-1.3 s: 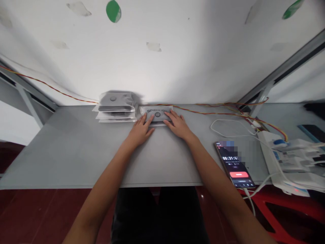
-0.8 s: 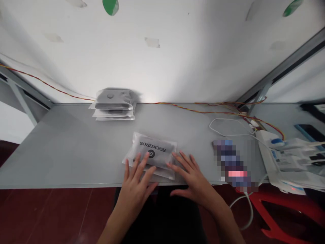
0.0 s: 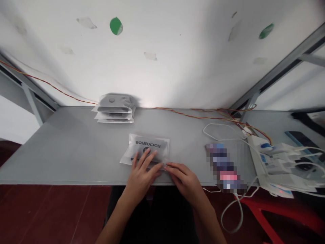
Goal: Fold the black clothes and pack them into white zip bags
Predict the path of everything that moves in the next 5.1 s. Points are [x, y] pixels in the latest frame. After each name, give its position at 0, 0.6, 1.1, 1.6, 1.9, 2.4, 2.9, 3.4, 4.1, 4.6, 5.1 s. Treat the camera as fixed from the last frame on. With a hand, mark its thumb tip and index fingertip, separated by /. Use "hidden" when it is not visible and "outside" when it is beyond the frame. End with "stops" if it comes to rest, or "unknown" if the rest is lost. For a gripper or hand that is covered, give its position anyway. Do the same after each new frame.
frosted white zip bag: [147, 152] [146, 152] [148, 150] [158, 151] [158, 151] [155, 158] [131, 150] [153, 137] [143, 126] stops
black balaclava: hidden hidden hidden hidden hidden [170, 150] [183, 158] [188, 153] [170, 161] [156, 163] [161, 161]
left hand: [157, 169]/[162, 164] [162, 170]/[166, 169] [127, 161]/[131, 161] [145, 175]/[150, 168] [149, 166]/[152, 150] [149, 175]/[143, 149] [108, 164]/[111, 151] [140, 151]/[143, 143] [180, 177]/[176, 164] [138, 165]/[135, 159] [138, 169]/[138, 163]
right hand: [172, 172]/[163, 168] [171, 170]/[165, 171] [177, 161]/[171, 162] [182, 151]/[184, 141] [172, 154]/[170, 154] [174, 155]/[175, 159] [186, 157]/[187, 159] [154, 152]/[148, 143] [187, 157]/[183, 150] [176, 166]/[174, 155] [175, 167]/[174, 156]

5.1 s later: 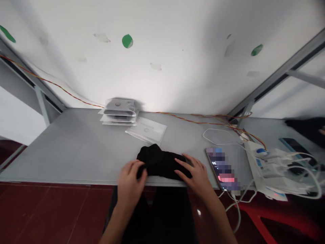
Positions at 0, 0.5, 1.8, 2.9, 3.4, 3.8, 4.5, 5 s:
frosted white zip bag: [119, 106] [119, 106] [119, 106] [120, 111] [145, 153] [141, 153] [153, 155] [164, 166]
black balaclava: [162, 163] [149, 164] [146, 160] [159, 141] stops
left hand: [141, 169]/[142, 164] [138, 172]/[141, 163] [148, 162]/[150, 149] [106, 113]/[107, 115] [132, 161]/[129, 153] [163, 167]/[167, 166] [127, 159]/[130, 159] [143, 150]/[145, 150]
right hand: [177, 169]/[176, 159] [183, 169]/[177, 166] [162, 160]/[162, 146] [135, 112]/[136, 110] [168, 164]/[166, 158] [169, 167]/[165, 168] [182, 161]/[180, 164] [190, 160]/[188, 154]

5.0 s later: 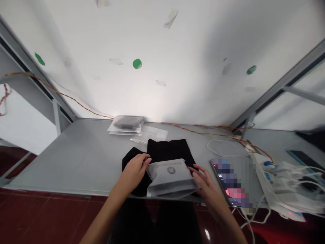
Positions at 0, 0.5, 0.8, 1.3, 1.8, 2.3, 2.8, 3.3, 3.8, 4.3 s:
frosted white zip bag: [170, 178] [159, 172] [159, 172] [152, 175] [148, 173] [146, 162] [154, 135] [161, 132] [164, 130] [164, 130]
black balaclava: hidden hidden hidden [184, 181] [194, 180] [194, 180] [194, 180] [194, 180] [194, 180] [187, 172]
left hand: [149, 160]/[151, 160] [143, 163]/[143, 164] [146, 171]/[145, 177] [140, 172]/[136, 178] [132, 180]/[127, 172] [126, 164]/[126, 156] [137, 135]/[134, 139] [152, 140]/[150, 134] [164, 169]/[165, 158] [194, 181]/[189, 158]
right hand: [196, 172]/[193, 165] [168, 148]/[167, 142] [171, 167]/[167, 164] [176, 172]/[175, 162] [191, 155]/[191, 148] [160, 148]/[163, 148] [167, 138]/[170, 137] [174, 134]/[173, 129] [202, 165]/[204, 156] [204, 165]/[199, 155]

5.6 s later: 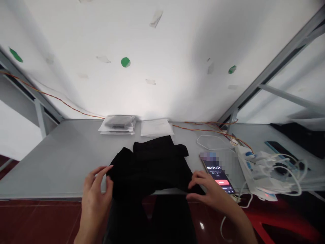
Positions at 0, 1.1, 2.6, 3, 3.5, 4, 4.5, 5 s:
frosted white zip bag: [118, 123] [118, 123] [147, 160] [150, 163] [162, 158] [160, 160] [156, 172] [156, 171]
black balaclava: [151, 174] [147, 168] [154, 149] stops
left hand: [111, 176]/[115, 163] [148, 169]/[151, 155] [122, 166]/[121, 158] [167, 179]/[171, 175] [144, 171]/[148, 169] [148, 147]/[149, 150] [143, 174]/[141, 181] [143, 173]/[139, 178]
right hand: [187, 186]/[189, 186] [162, 180]/[159, 162] [165, 159]/[166, 162] [176, 176]/[173, 171] [188, 167]/[186, 171] [181, 158]/[180, 153] [171, 163]/[169, 163] [161, 163]/[157, 158]

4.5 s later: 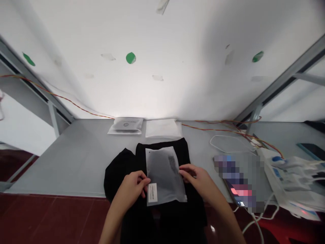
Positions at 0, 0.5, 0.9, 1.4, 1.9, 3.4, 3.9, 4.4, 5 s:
frosted white zip bag: [165, 176] [163, 175] [144, 177] [139, 178] [157, 132] stops
black balaclava: hidden [175, 175] [183, 184] [183, 187] [183, 187] [152, 187] [147, 185] [152, 185] [155, 182]
left hand: [151, 179]/[148, 186] [150, 177]/[147, 183] [131, 171]/[129, 178] [124, 179]/[121, 170] [156, 136]/[158, 131] [127, 177]/[126, 176] [106, 182]/[104, 181] [126, 192]/[137, 180] [142, 165]/[146, 161]
right hand: [180, 167]/[179, 167] [170, 168]/[166, 162] [193, 178]/[190, 177] [156, 151]/[151, 146] [186, 136]/[185, 135] [184, 182]/[181, 171] [193, 187]/[189, 188] [193, 202]/[185, 192] [190, 161]/[181, 152]

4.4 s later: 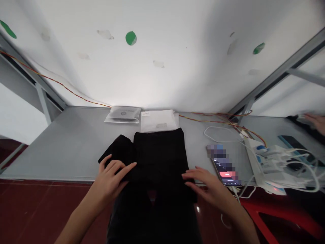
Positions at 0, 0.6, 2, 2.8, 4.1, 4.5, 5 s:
frosted white zip bag: [123, 115] [123, 115] [121, 114] [154, 150] [165, 144] [158, 161] [157, 163]
left hand: [125, 174]/[136, 164] [141, 151]/[144, 147] [111, 113]/[109, 111] [173, 164]/[177, 163] [156, 139]/[152, 140] [148, 165]/[139, 167] [149, 166]/[139, 167]
right hand: [186, 182]/[180, 174] [186, 148]/[178, 139] unknown

